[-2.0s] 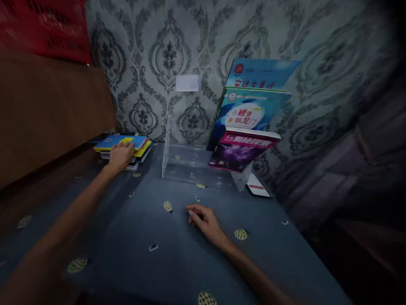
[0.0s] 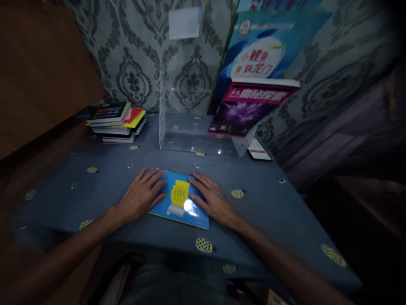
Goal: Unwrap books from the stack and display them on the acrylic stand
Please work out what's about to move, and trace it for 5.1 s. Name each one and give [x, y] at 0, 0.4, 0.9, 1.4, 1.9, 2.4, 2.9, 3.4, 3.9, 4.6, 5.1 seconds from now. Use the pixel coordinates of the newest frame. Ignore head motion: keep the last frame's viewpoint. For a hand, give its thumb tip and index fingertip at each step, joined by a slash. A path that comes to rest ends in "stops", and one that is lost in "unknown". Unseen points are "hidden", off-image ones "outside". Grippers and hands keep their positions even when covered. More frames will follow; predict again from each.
blue book with yellow heart cover: [180, 198] [177, 195] [195, 166] [190, 186] [187, 188] stops
left hand: [165, 195]/[168, 183] [172, 218]/[180, 203] [174, 162]/[174, 166] unknown
right hand: [191, 195]/[186, 180] [202, 182]/[193, 177] [229, 168]/[207, 163] [208, 179]/[198, 175] [201, 179]/[201, 178] [206, 169]/[202, 166] [200, 170]/[196, 164] [199, 235]/[196, 190] [196, 191]/[196, 170] [192, 171]/[192, 161] [191, 177]/[194, 163]

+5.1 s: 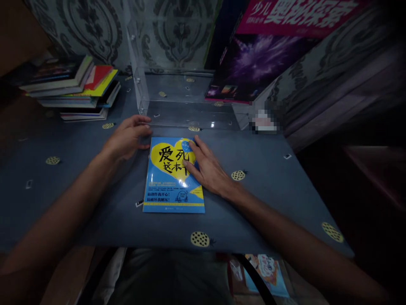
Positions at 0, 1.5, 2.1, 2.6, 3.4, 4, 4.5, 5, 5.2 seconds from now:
blue book with yellow heart cover: [174, 171] [171, 165] [160, 187] [161, 184] [159, 183] [148, 176] [140, 159] stops
left hand: [151, 127]/[151, 120] [167, 133]/[166, 129] [184, 163]/[183, 155] [191, 178]/[189, 168] [193, 181]/[190, 168] [135, 169]/[138, 156] [143, 178]/[146, 165] [141, 197]/[147, 184] [139, 196]/[148, 184]
right hand: [181, 161]/[185, 141] [194, 141]/[185, 144] [196, 175]/[201, 185] [209, 153]/[204, 150] [206, 164]/[194, 161] [182, 166]/[171, 148] [169, 154]/[160, 137] [160, 173]/[146, 162] [160, 173]/[146, 164]

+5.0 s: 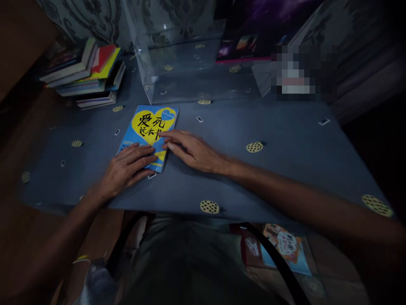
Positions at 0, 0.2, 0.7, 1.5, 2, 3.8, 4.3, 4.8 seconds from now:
blue book with yellow heart cover: [148, 136] [148, 135] [148, 137] [147, 137] [147, 139] [156, 143] [160, 138] [172, 137]
left hand: [153, 171]/[158, 159] [151, 170]/[158, 159] [151, 170]/[157, 160] [137, 140]/[139, 131] [130, 121]/[127, 119] [146, 127]/[152, 130] [145, 121]/[151, 119] [155, 120]/[155, 116]
right hand: [167, 145]/[154, 137] [168, 146]/[154, 139] [163, 161]/[149, 157] [165, 152]/[159, 146] [168, 148]/[163, 140] [180, 137]/[174, 135] [180, 128]/[182, 116] [187, 121]/[192, 127]

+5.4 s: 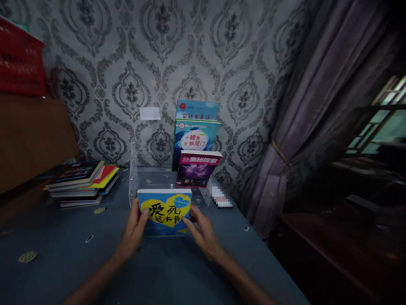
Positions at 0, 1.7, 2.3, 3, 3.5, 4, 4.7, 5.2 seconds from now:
blue book with yellow heart cover: [165, 217] [162, 218] [161, 218] [196, 197] [198, 186] [198, 169] [199, 156] [199, 163]
left hand: [151, 207]/[150, 199] [159, 225]/[148, 207] [160, 223]/[148, 205] [189, 201]/[183, 195] [191, 188]/[186, 182] [191, 171]/[185, 163] [191, 160]/[184, 151] [191, 165]/[183, 160]
right hand: [183, 218]/[178, 208] [178, 225]/[178, 215] [180, 224]/[180, 218] [206, 201]/[207, 200] [207, 188]/[206, 186] [207, 170]/[206, 169] [210, 158]/[211, 156] [209, 164]/[211, 163]

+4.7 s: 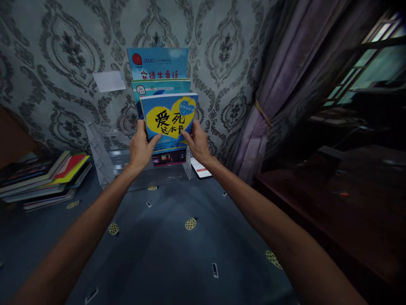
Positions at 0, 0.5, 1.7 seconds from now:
blue book with yellow heart cover: [169, 129] [171, 137] [169, 144]
left hand: [160, 135]/[151, 126] [162, 141]/[151, 136] [159, 152]/[148, 147]
right hand: [181, 129]/[184, 127] [182, 137]/[185, 135] [183, 146]/[184, 140]

